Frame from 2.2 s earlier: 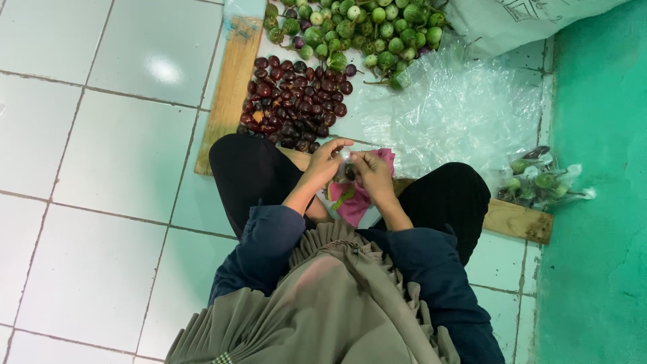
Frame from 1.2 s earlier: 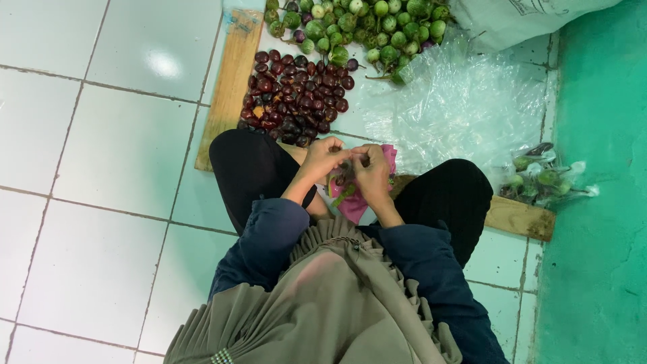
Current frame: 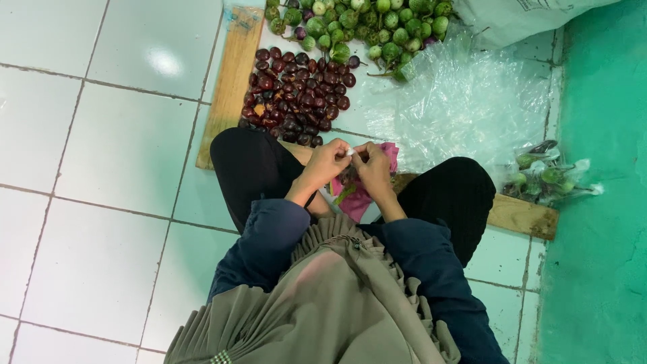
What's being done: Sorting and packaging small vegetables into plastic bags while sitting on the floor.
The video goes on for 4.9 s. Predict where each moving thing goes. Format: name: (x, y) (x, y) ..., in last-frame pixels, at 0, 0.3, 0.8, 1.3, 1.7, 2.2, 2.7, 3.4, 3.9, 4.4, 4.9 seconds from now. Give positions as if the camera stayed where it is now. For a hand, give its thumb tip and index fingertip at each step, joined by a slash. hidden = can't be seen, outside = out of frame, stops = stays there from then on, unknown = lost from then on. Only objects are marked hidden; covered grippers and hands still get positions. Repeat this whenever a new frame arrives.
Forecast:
knotted plastic bag of vegetables: (348, 174) (346, 170) (394, 153) (516, 160) (550, 146) (555, 129) stops
pink cloth: (356, 198) (356, 198) (356, 198) (356, 198) (356, 198) (356, 198) (356, 198) (360, 184) (362, 180) (361, 185) (363, 187)
dark red round vegetable: hidden hidden hidden hidden hidden hidden hidden hidden (358, 105) (364, 122) (370, 139)
left hand: (352, 156)/(350, 151) (345, 151)/(345, 146) (415, 155)/(428, 123) (543, 156)/(578, 132) (564, 138)/(593, 123) (532, 136)/(553, 130) (381, 108)/(390, 98) (356, 91)/(358, 88) (360, 107)/(362, 95) (362, 155)/(364, 149) (375, 156)/(375, 147)
right hand: (353, 151)/(354, 150) (348, 158)/(348, 148) (416, 135)/(421, 129) (568, 147)/(569, 146) (614, 132)/(619, 131) (589, 138)/(604, 129) (447, 116)/(445, 110) (381, 170)/(384, 153) (385, 150)/(393, 133) (370, 151)/(371, 138) (372, 148)/(376, 146)

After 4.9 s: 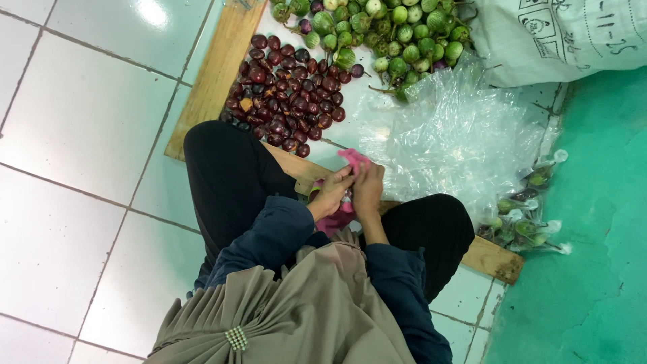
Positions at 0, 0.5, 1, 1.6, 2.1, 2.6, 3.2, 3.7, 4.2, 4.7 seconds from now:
pink cloth: (342, 197) (350, 201) (349, 199) (343, 188) (338, 177) (344, 180) (346, 173) (341, 170) (340, 182) (337, 191)
dark red round vegetable: (358, 154) (361, 175) (361, 171) hidden hidden hidden (344, 168) (355, 167) (365, 166) (406, 164)
left hand: (360, 173)/(362, 163) (363, 176)/(365, 163) (359, 171)/(364, 158) (350, 157)/(361, 162) (336, 149)/(352, 148) (337, 152)/(355, 157) (341, 139)/(362, 144) (346, 132)/(371, 137) (362, 138)/(380, 149) (406, 131)/(408, 141)
right hand: (359, 165)/(363, 162) (375, 162)/(374, 163) (373, 158)/(365, 164) (352, 170)/(355, 152) (337, 178)/(330, 173) (348, 173)/(347, 163) (355, 167)/(351, 158) (355, 173)/(352, 161) (383, 166)/(384, 160) (406, 169)/(412, 149)

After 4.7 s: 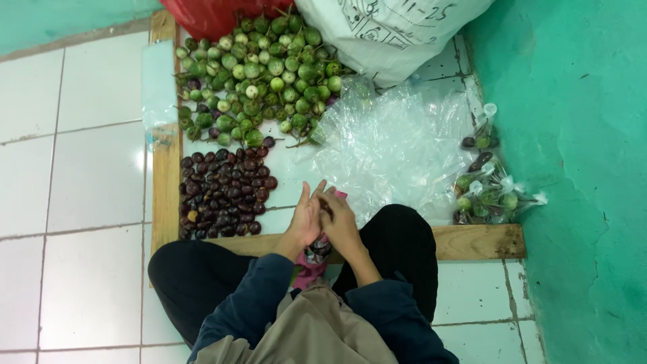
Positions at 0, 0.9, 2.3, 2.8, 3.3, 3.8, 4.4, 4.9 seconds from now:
dark red round vegetable: (323, 205) (347, 184) (344, 203) (334, 200) (315, 203) (300, 205) stops
clear plastic bag: hidden (352, 112) (311, 196) (311, 201) (317, 209) (302, 192) (308, 183) (308, 183)
left hand: (303, 181)/(324, 181) (351, 101)/(350, 101) (289, 203)/(292, 198) (295, 207)/(297, 203) (296, 211)/(298, 208) (274, 182)/(284, 182) (269, 158)/(268, 156) (286, 175)/(281, 167)
right hand: (321, 211)/(317, 192) (349, 180)/(353, 166) (330, 218)/(339, 205) (327, 215)/(324, 199) (329, 213)/(320, 209) (322, 213)/(330, 205) (312, 231)/(318, 211) (320, 221)/(319, 204)

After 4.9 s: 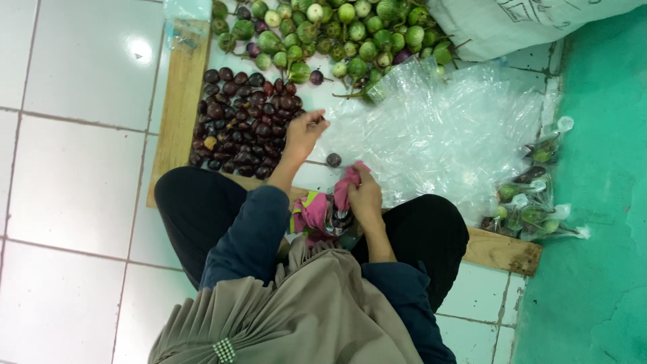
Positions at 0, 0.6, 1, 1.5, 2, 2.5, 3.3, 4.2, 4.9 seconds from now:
pink cloth: (330, 205) (337, 206) (338, 204) (337, 200) (335, 200) (338, 206) (333, 206) (330, 223) (330, 223)
dark red round vegetable: (317, 119) (351, 172) (348, 169) (347, 169) (346, 169) (345, 169) hidden (359, 202) (341, 149)
left hand: (329, 123)/(325, 113) (340, 184)/(341, 172) (337, 183)/(338, 171) (333, 181)/(335, 168) (332, 178)/(335, 167) (335, 184)/(335, 170) (338, 183)/(341, 170) (356, 213)/(361, 202) (340, 182)/(338, 158)
right hand: (351, 184)/(354, 166) (353, 172)/(352, 163) (344, 178)/(341, 168) (334, 185)/(334, 177) (335, 188)/(335, 176) (354, 178)/(357, 167) (339, 182)/(339, 173) (416, 122)/(439, 114) (340, 168)/(334, 164)

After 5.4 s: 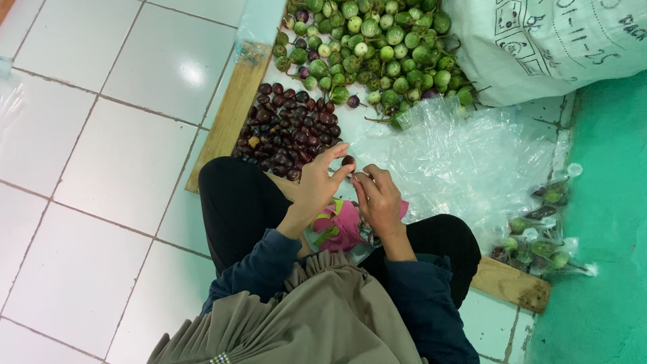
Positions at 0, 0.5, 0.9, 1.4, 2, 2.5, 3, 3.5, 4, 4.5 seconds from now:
pink cloth: (346, 224) (346, 224) (346, 224) (351, 221) (348, 210) (346, 213) (359, 204) (359, 217) (352, 228) (356, 229)
clear plastic bag: (362, 169) (370, 161) (375, 155) stops
dark red round vegetable: (348, 162) (363, 172) stops
small green eggplant: hidden hidden hidden hidden hidden (326, 74) (348, 168) (369, 194) stops
left hand: (352, 168)/(348, 145) (350, 159)/(355, 145) (345, 148)/(350, 141) (333, 84)/(333, 77) (319, 89)/(320, 57) (331, 76)/(312, 44) (341, 166)/(347, 168) (366, 198)/(368, 186) (367, 204)/(355, 160) (370, 203)/(371, 168)
right hand: (354, 178)/(356, 174) (394, 158)/(396, 153) (417, 172)/(421, 165) (377, 205)/(383, 197) (367, 196)/(369, 188) (367, 201)/(366, 191) (387, 182)/(388, 169) (386, 180)/(379, 176) (375, 181)/(373, 178) (375, 177)/(368, 188)

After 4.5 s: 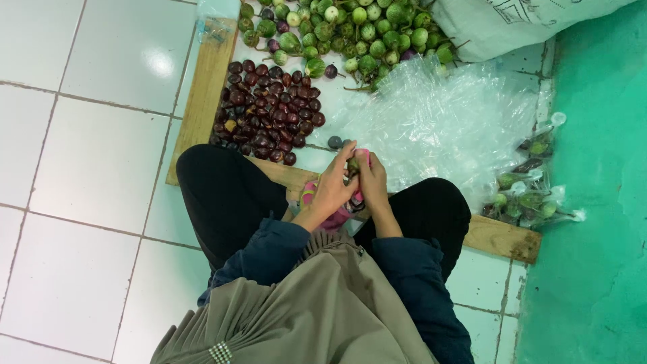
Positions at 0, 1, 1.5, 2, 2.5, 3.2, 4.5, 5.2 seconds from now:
pink cloth: (344, 202) (350, 196) (347, 188) (347, 188) (347, 188) (347, 188) (348, 178) (344, 189)
clear plastic bag: (359, 126) (359, 126) (359, 126) (357, 127) (344, 135) (355, 122) stops
small green eggplant: (353, 165) (353, 157) (328, 151) (350, 113) (342, 130) (352, 127) stops
small green eggplant: hidden hidden hidden hidden hidden hidden (319, 127) (350, 164)
left hand: (357, 175)/(354, 138) (356, 161)/(354, 142) (335, 155)/(329, 136) (361, 116)/(354, 92) (337, 126)/(336, 108) (295, 91)/(299, 84) (314, 137)/(312, 132) (343, 174)/(346, 169)
right hand: (359, 148)/(354, 161) (385, 154)/(388, 146) (407, 101)/(420, 89) (351, 125)/(344, 121) (346, 138)/(339, 134) (392, 112)/(392, 95) (382, 143)/(382, 130) (383, 137)/(369, 141)

